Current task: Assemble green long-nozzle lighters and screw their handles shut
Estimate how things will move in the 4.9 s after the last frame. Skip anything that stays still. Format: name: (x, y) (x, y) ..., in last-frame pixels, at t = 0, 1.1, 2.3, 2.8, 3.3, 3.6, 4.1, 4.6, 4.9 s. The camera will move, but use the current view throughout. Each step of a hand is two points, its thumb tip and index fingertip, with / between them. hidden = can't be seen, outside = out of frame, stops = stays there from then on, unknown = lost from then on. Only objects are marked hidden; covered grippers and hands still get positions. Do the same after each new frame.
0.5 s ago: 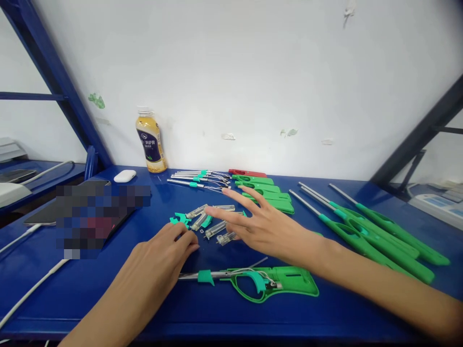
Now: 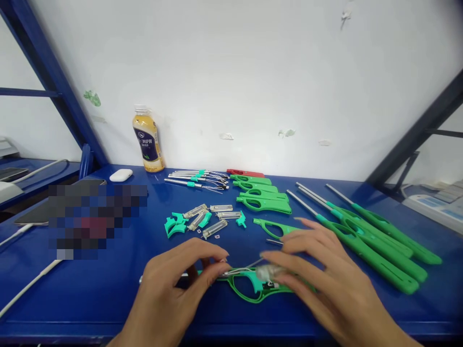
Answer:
clear plastic fuel tank: (271, 273) (262, 284) (288, 258) (289, 268) stops
small pale valve lever clip: (224, 260) (246, 284) (269, 254) hidden hidden hidden hidden hidden hidden
left hand: (224, 258)/(228, 260) (245, 276)/(238, 292) (258, 255)/(263, 261) (256, 259)/(266, 269) (254, 261)/(266, 271) (248, 263)/(266, 271) (248, 266)/(262, 273) (251, 268)/(262, 277) (251, 265)/(263, 272)
right hand: (278, 267)/(264, 252) (276, 279)/(259, 268) (296, 265)/(284, 252) (302, 271)/(284, 255) (300, 272)/(281, 254) (299, 273)/(281, 256) stops

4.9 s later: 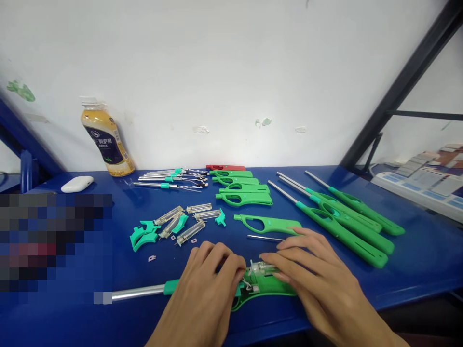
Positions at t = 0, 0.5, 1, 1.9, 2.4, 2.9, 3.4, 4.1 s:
clear plastic fuel tank: (265, 268) (264, 269) (265, 270) (266, 271) (270, 274) (269, 279) stops
left hand: (230, 269)/(244, 273) (228, 270)/(245, 280) (234, 270)/(247, 278) (239, 268)/(249, 279) (236, 301)/(236, 269) (238, 304)/(232, 276) (239, 304)/(230, 278) (233, 302)/(248, 282)
right hand: (280, 271)/(261, 258) (278, 274)/(261, 260) (279, 273)/(260, 260) (280, 276)/(262, 262) (282, 279)/(268, 265) (280, 283)/(262, 265) (281, 283)/(263, 268) (281, 286)/(257, 270)

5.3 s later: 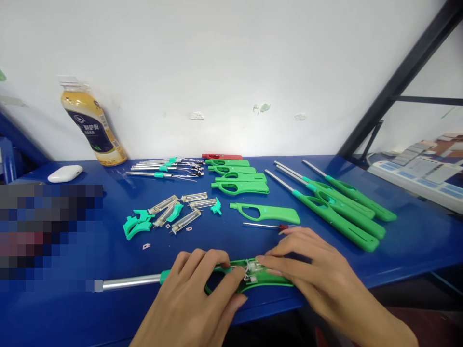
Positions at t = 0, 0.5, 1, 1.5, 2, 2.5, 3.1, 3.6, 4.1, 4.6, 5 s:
green long-nozzle lighter body: (216, 275) (216, 274) (216, 273) (208, 274) (204, 276) (203, 277) (204, 277) (206, 276) (204, 278) (204, 274) (205, 283)
green handle cover half: (266, 213) (266, 213) (266, 213) (265, 214) (263, 216) (242, 275) (243, 274) (244, 274) (242, 276) (245, 274) (248, 283)
left hand: (231, 285)/(243, 273) (228, 284)/(244, 269) (230, 284)/(243, 269) (197, 278)/(222, 249) (187, 264)/(202, 233) (185, 276)/(206, 262) (182, 272)/(206, 262) (170, 278)/(208, 263) (173, 282)/(198, 255) (174, 277)/(194, 262) (157, 291)/(199, 266)
right hand: (279, 266)/(251, 257) (279, 268)/(252, 262) (291, 232)/(275, 227) (283, 219)/(271, 210) (299, 222)/(269, 207) (303, 266)/(254, 266) (290, 269)/(251, 269) (288, 275)/(247, 268) (274, 288)/(248, 269) (270, 285)/(247, 253) (273, 299)/(252, 265)

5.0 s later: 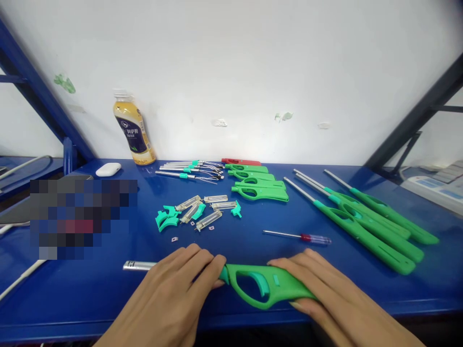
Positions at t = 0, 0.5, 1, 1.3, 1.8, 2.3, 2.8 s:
screwdriver with red and purple handle: (297, 236) (297, 236) (297, 236) (297, 236) (300, 224) (235, 203) (230, 208)
green long-nozzle lighter body: (233, 277) (233, 271) (228, 280) (211, 265) (206, 265) stops
green handle cover half: (273, 283) (270, 279) (263, 282) (250, 265) (243, 258) (245, 261) (246, 261)
left hand: (188, 278)/(224, 262) (199, 271)/(227, 255) (224, 287)/(242, 269) (212, 266)/(230, 243) (221, 268)/(241, 241) (223, 266)/(245, 246) (223, 268)/(244, 247)
right hand: (297, 303)/(275, 267) (293, 302)/(274, 265) (288, 290)/(269, 266) (300, 247)/(284, 237) (302, 226)/(300, 232) (231, 205)/(230, 208) (224, 212)/(225, 207)

